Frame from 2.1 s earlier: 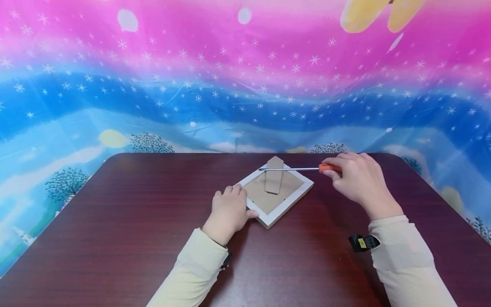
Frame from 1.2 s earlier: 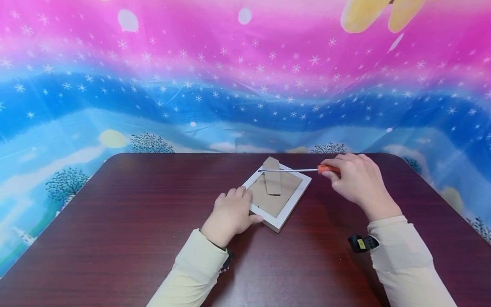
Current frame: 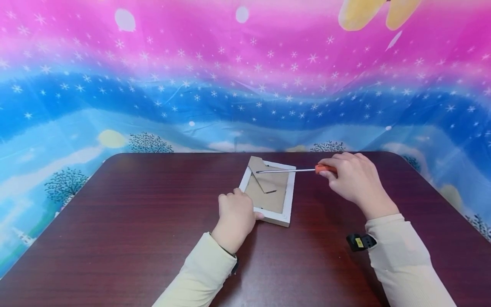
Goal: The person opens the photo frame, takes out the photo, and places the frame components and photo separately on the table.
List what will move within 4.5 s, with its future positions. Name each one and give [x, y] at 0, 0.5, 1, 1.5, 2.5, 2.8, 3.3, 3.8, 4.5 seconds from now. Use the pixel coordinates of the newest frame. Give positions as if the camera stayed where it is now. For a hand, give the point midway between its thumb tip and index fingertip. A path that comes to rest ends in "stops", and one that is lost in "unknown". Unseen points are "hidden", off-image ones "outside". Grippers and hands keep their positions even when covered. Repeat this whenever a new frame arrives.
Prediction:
orange-handled screwdriver: [318, 169] [317, 169] [315, 172] [310, 175] [297, 179] [293, 183] [281, 183] [256, 183] [273, 181]
wooden photo frame: [266, 191] [266, 189] [266, 189] [269, 188] [269, 189] [268, 189] [268, 189] [256, 186] [265, 187]
brown backing board with stand: [266, 189] [265, 187] [265, 187] [268, 187] [268, 187] [268, 187] [266, 187] [254, 184] [263, 187]
right hand: [324, 168] [324, 168] [321, 170] [315, 173] [306, 177] [302, 182] [294, 186] [277, 187] [288, 183]

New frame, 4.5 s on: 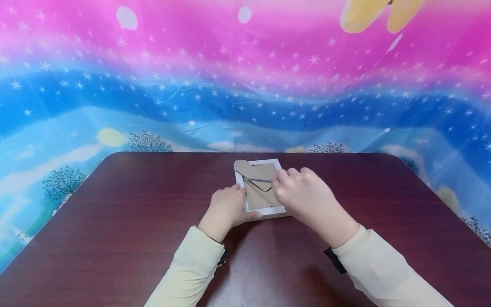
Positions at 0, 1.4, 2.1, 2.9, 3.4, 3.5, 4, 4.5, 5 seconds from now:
orange-handled screwdriver: [274, 181] [300, 174] hidden [334, 167] [338, 172] [340, 176] [345, 179] [342, 184] [343, 188]
right hand: [289, 183] [310, 175] [325, 166] [343, 164] [345, 172] [347, 173] [350, 180] [350, 187] [351, 190]

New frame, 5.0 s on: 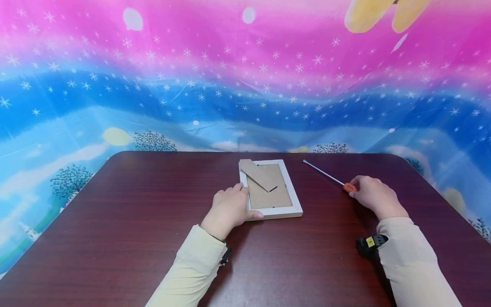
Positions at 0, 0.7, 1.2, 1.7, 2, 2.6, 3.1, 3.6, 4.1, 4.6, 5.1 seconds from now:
wooden photo frame: [270, 188] [270, 188] [270, 188] [270, 188] [270, 188] [270, 188] [270, 189] [270, 188] [272, 182] [275, 181] [281, 178]
brown backing board with stand: [269, 186] [269, 186] [269, 186] [269, 186] [269, 186] [269, 186] [269, 187] [270, 185] [271, 180] [272, 176] hidden
left hand: [257, 203] [255, 202] [251, 199] [250, 203] [249, 207] [252, 209] [252, 209] [255, 208] [263, 200] [259, 191] [258, 184]
right hand: [354, 190] [347, 183] [332, 178] [307, 187] [302, 194] [298, 206] [295, 207] [299, 205] [300, 195] [300, 187] [302, 177]

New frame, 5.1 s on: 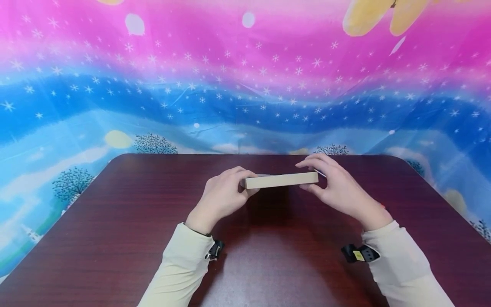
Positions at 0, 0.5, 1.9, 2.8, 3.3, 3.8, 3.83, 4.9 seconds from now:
wooden photo frame: [281, 180] [279, 176] [267, 174] [263, 185] [263, 185] [257, 183] [256, 183] [217, 177]
photo of a potted plant: hidden hidden [266, 175] [262, 188] stops
left hand: [258, 186] [257, 185] [251, 154] [246, 177] [244, 177] [241, 173] [240, 172] [205, 166]
right hand: [302, 178] [297, 181] [288, 162] [281, 180] [282, 179] [275, 175] [275, 175] [309, 172]

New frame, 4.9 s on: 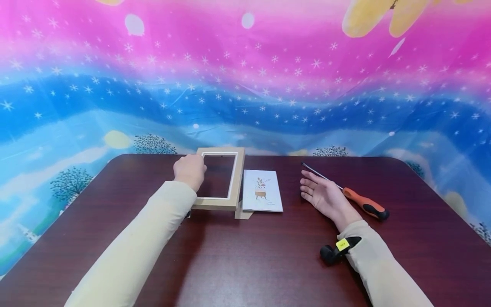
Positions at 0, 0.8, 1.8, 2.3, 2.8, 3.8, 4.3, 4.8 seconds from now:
wooden photo frame: [216, 177] [175, 184] [158, 194] [158, 194] [161, 194] [155, 195] stops
left hand: [204, 167] [162, 175] [141, 183] [141, 184] [146, 181] [197, 165] [227, 183] [243, 189]
right hand: [309, 173] [310, 173] [309, 175] [309, 175] [310, 175] [296, 169] [283, 192] [279, 204]

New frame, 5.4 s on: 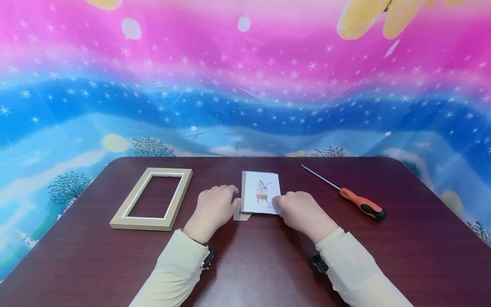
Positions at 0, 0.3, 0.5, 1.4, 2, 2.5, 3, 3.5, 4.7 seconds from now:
photo of a potted plant: [262, 192] [264, 192] [265, 192] [265, 184] [264, 187] [260, 184] [234, 180] [249, 180] [260, 181]
left hand: [240, 197] [242, 197] [242, 198] [237, 196] [234, 194] [234, 193] [230, 194] [232, 195] [233, 196]
right hand: [283, 210] [286, 207] [291, 206] [254, 207] [251, 208] [246, 203] [240, 190] [259, 165] [266, 185]

